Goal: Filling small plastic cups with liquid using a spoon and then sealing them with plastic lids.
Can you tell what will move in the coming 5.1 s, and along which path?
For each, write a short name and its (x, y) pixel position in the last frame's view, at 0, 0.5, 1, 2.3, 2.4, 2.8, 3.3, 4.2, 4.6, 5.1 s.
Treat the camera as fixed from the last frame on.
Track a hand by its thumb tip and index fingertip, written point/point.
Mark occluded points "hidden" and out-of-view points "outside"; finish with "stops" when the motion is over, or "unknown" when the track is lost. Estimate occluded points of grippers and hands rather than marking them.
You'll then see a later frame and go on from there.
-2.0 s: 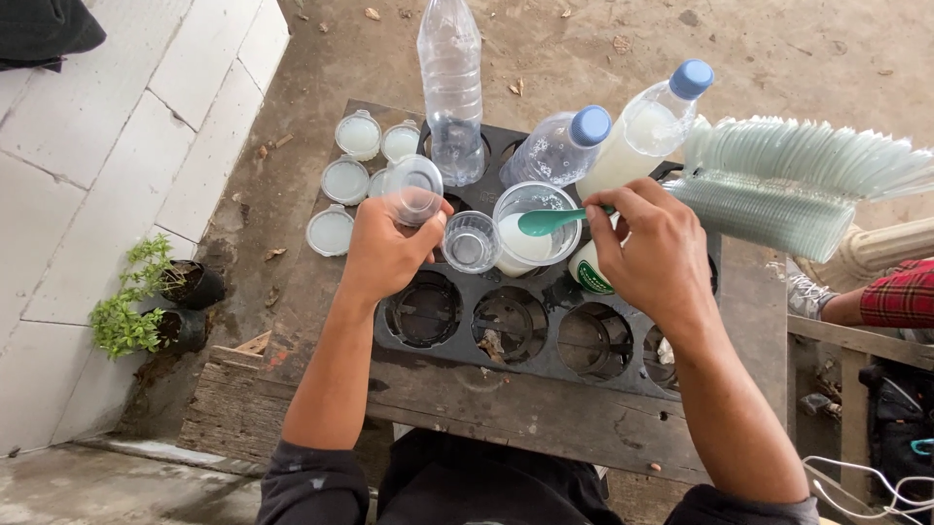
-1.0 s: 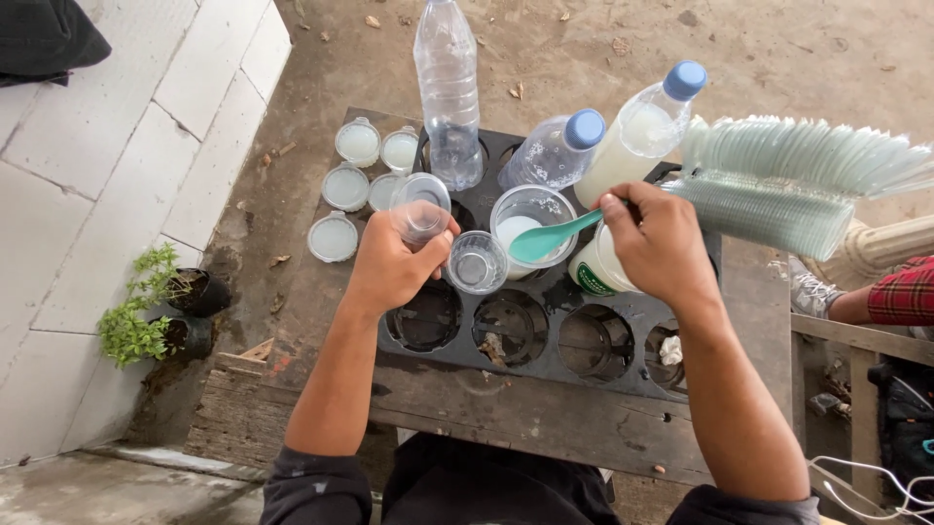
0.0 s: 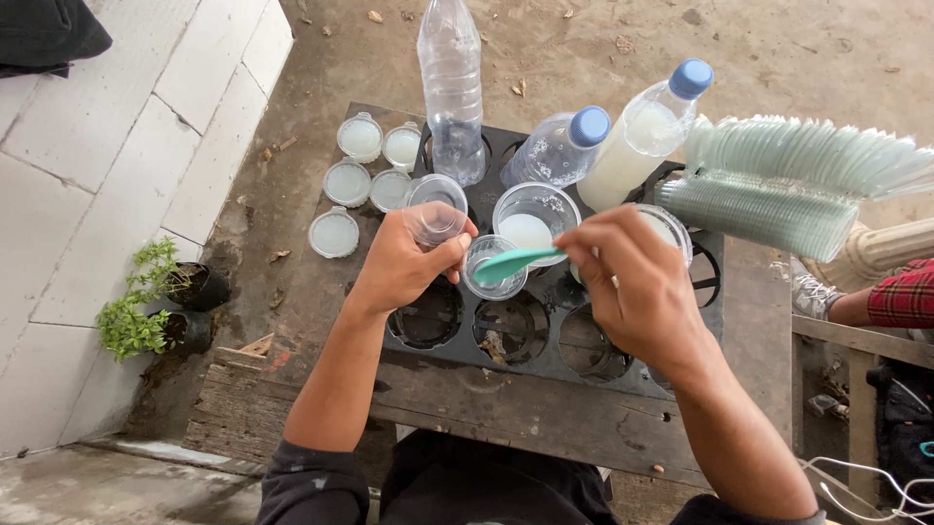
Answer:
green plastic spoon: (522, 260) (576, 208) (553, 222) (568, 231) (569, 237) (543, 267) (520, 285) (559, 217) (547, 211) (533, 235)
small clear plastic cup with hinged lid: (489, 264) (483, 264) (472, 276) (486, 290) stops
left hand: (467, 241)/(473, 236) (457, 234)/(465, 242) (454, 253)/(460, 252) (467, 264)/(474, 260) stops
right hand: (568, 240)/(557, 242) (644, 215)/(636, 204) (584, 217)/(585, 215) (632, 204)/(615, 203) (634, 207)/(617, 211) (602, 232)/(587, 242) (563, 279)/(553, 282) (596, 217)/(601, 210) (576, 215)/(576, 215) (546, 233)/(549, 231)

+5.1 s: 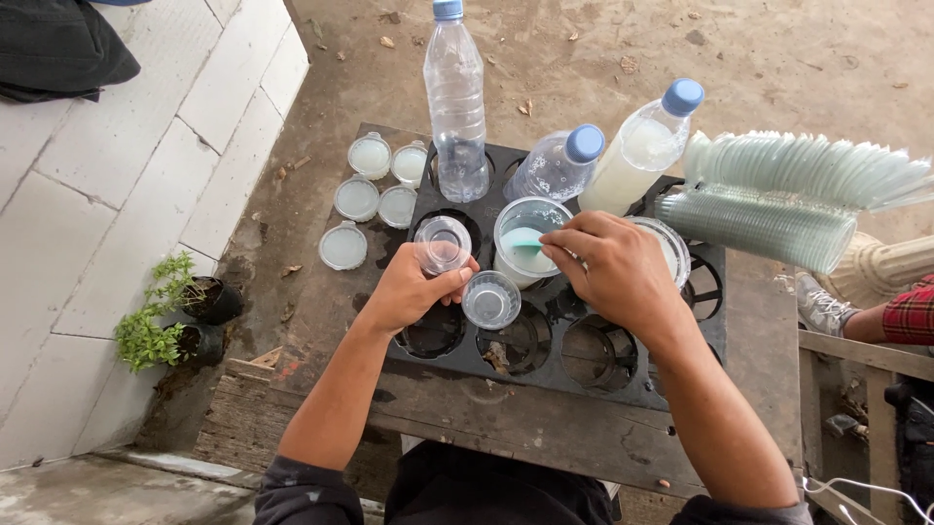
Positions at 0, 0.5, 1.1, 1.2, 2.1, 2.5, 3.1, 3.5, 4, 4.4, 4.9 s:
green plastic spoon: (533, 246) (548, 248) (564, 247) (556, 253) (544, 272) (557, 234) (528, 229) (536, 254) (548, 244) (571, 235) (552, 263)
right hand: (545, 245)/(548, 243) (586, 219)/(586, 223) (623, 212)/(612, 219) (613, 223)/(605, 228) (591, 274)/(591, 275) (585, 226)/(587, 226) (550, 229)/(548, 232) (547, 238)/(548, 238) (593, 217)/(587, 220) (635, 202)/(624, 205) (611, 231)/(599, 236)

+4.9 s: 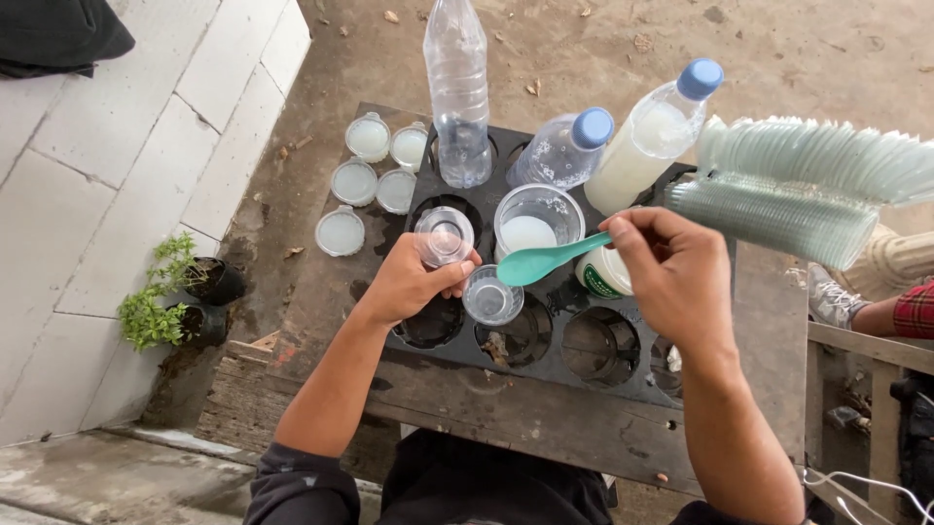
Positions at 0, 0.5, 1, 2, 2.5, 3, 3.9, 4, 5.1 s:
green plastic spoon: (555, 257) (532, 278) (571, 220) (543, 248) (569, 239) (534, 270) (574, 229) (565, 228) (555, 247)
right hand: (618, 225)/(605, 229) (571, 270)/(570, 265) (620, 207)/(618, 202) (570, 231)/(568, 230) (631, 212)/(619, 216) (583, 233)/(579, 244) (617, 220)/(615, 222) (593, 225)/(594, 225) (602, 221)/(590, 228)

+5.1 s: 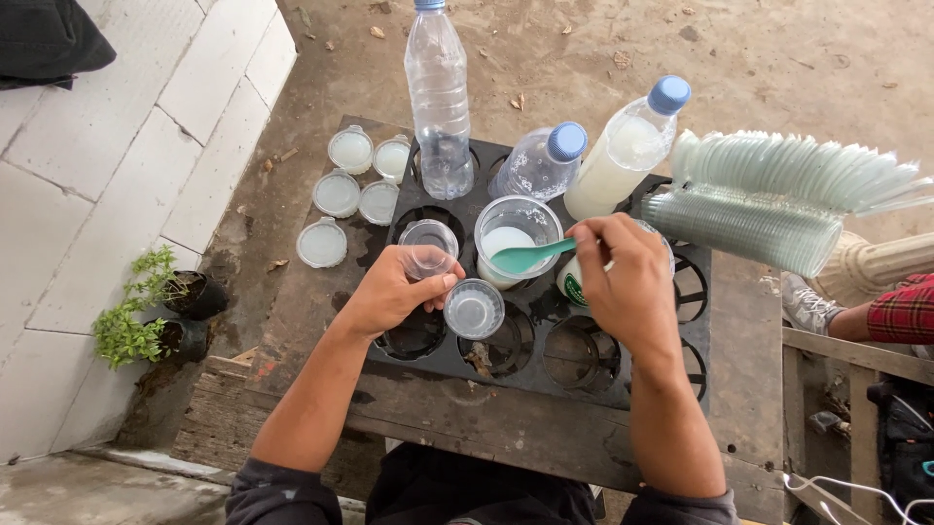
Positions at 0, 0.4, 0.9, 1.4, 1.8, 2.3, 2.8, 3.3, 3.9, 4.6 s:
green plastic spoon: (537, 255) (555, 250) (508, 293) (561, 242) (522, 239) (519, 261) (546, 249) (521, 280) (546, 253) (517, 259)
right hand: (582, 229)/(571, 237) (619, 215)/(602, 227) (545, 267)/(538, 271) (622, 237)/(616, 234) (552, 248)/(542, 248) (538, 251)/(535, 247) (599, 223)/(587, 224) (571, 247)/(563, 248) (600, 239)/(596, 240) (534, 248)/(531, 248)

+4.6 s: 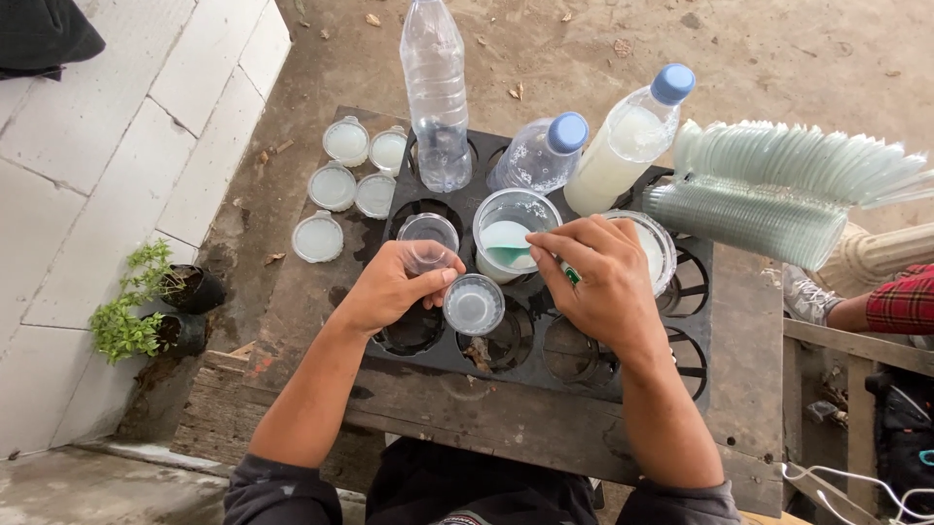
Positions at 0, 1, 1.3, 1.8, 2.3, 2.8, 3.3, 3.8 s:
green plastic spoon: (517, 252) (525, 270) (511, 280) (554, 234) (522, 246) (529, 249) (551, 238) (519, 271)
right hand: (533, 242)/(531, 242) (579, 234)/(572, 237) (553, 257)/(548, 260) (616, 213)/(609, 213) (541, 231)/(540, 228) (566, 226)/(561, 231) (616, 207)/(600, 214) (576, 232)/(570, 241)

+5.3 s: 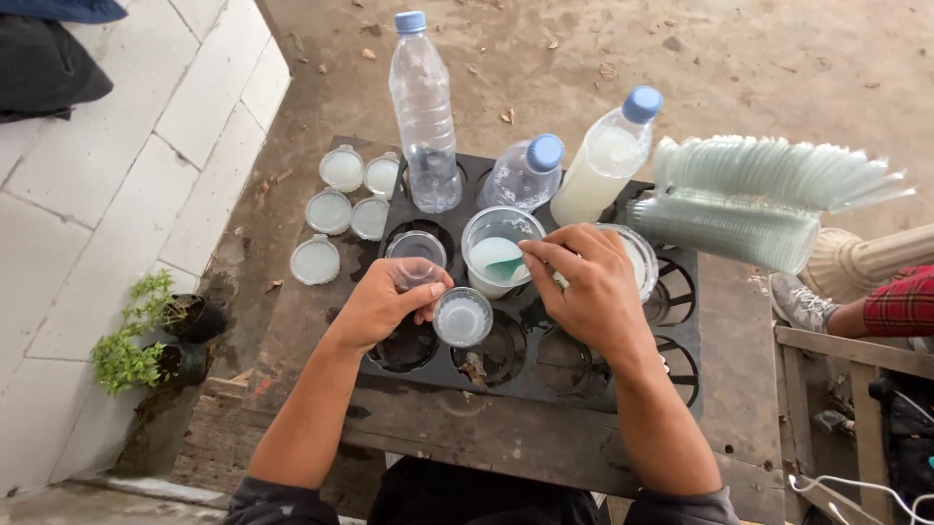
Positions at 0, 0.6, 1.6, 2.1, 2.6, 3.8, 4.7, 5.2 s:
green plastic spoon: (512, 265) (540, 249) (492, 304) (545, 233) (514, 242) (535, 254) (506, 280) (533, 226)
right hand: (529, 251)/(525, 246) (589, 220)/(581, 222) (528, 291)/(523, 295) (594, 218)/(589, 217) (533, 245)/(530, 244) (594, 223)/(586, 219) (550, 257)/(548, 258) (579, 222)/(575, 216)

